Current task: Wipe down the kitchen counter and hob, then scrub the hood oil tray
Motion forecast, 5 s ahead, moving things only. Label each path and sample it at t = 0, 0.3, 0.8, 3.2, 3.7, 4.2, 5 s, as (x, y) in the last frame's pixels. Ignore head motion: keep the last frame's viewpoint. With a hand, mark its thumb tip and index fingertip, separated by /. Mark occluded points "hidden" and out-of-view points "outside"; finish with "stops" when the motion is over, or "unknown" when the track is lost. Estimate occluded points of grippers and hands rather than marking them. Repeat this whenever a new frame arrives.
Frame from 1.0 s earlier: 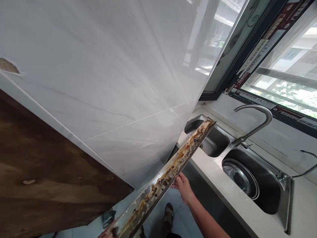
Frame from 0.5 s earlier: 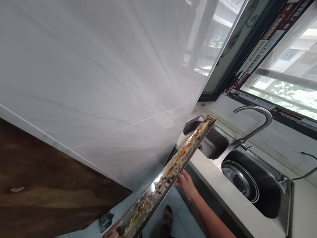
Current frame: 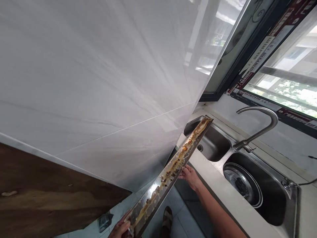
long greasy metal oil tray: (171, 172) (174, 165) (178, 159) (173, 175) (175, 170) (175, 171) (179, 167)
left hand: (132, 219)/(134, 204) (143, 208)/(144, 197) (152, 197)/(152, 190) unknown
right hand: (181, 166)/(179, 167) (183, 158)/(183, 160) (186, 152)/(186, 153) (181, 172)/(180, 173) (181, 168)/(181, 170) (180, 169)/(181, 171) (185, 166)/(184, 167)

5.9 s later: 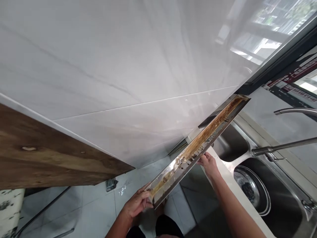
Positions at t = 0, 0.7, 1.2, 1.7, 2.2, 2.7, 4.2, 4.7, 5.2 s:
long greasy metal oil tray: (197, 147) (192, 150) (188, 152) (184, 154) (182, 154) (182, 149) hidden (189, 127) (189, 127)
left hand: (144, 198)/(148, 187) (144, 194)/(149, 183) (146, 192)/(149, 181) (142, 195)/(145, 181) (145, 192)/(146, 178) (155, 178)/(154, 167) unknown
right hand: (195, 157)/(196, 158) (193, 157)/(194, 157) (195, 155)/(194, 156) (193, 155)/(192, 156) (194, 153)/(193, 155) (195, 144)/(197, 147) unknown

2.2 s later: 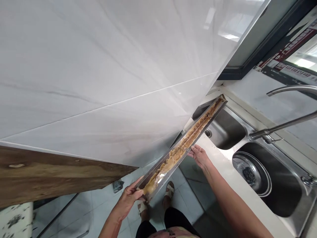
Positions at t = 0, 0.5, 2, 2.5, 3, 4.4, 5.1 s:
long greasy metal oil tray: (181, 148) (181, 143) hidden (186, 121) stops
curved steel faucet spout: (307, 116) (307, 116) (307, 116) (307, 116) (307, 116) outside outside
left hand: (144, 191)/(145, 177) (152, 176)/(152, 166) unknown
right hand: (190, 147)/(190, 149) (191, 137)/(194, 140) unknown

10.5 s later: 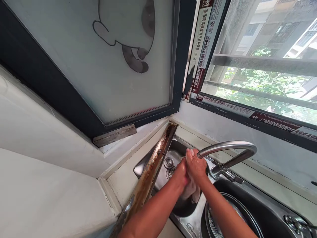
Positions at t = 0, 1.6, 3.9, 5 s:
pale pink cloth: (192, 184) (188, 176) (195, 173) (193, 164)
left hand: (189, 153)/(194, 155) (192, 167)/(190, 159) (188, 149)/(192, 154) (181, 147)/(183, 155)
right hand: (185, 153)/(187, 156) (191, 157)/(192, 162) (185, 156)/(184, 157) (201, 153)/(196, 155)

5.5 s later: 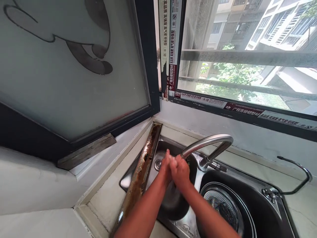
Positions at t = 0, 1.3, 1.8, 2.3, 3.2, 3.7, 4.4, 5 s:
pale pink cloth: (174, 164) (170, 164) (174, 167) (177, 170) (176, 165) (177, 165) (176, 177) (173, 167)
left hand: (172, 150)/(175, 158) (170, 158)/(176, 158) unknown
right hand: (173, 158)/(172, 159) (167, 167)/(169, 171) (171, 163)/(171, 164) (173, 153)/(173, 156) (179, 170)/(177, 157) (178, 158)/(179, 157) unknown

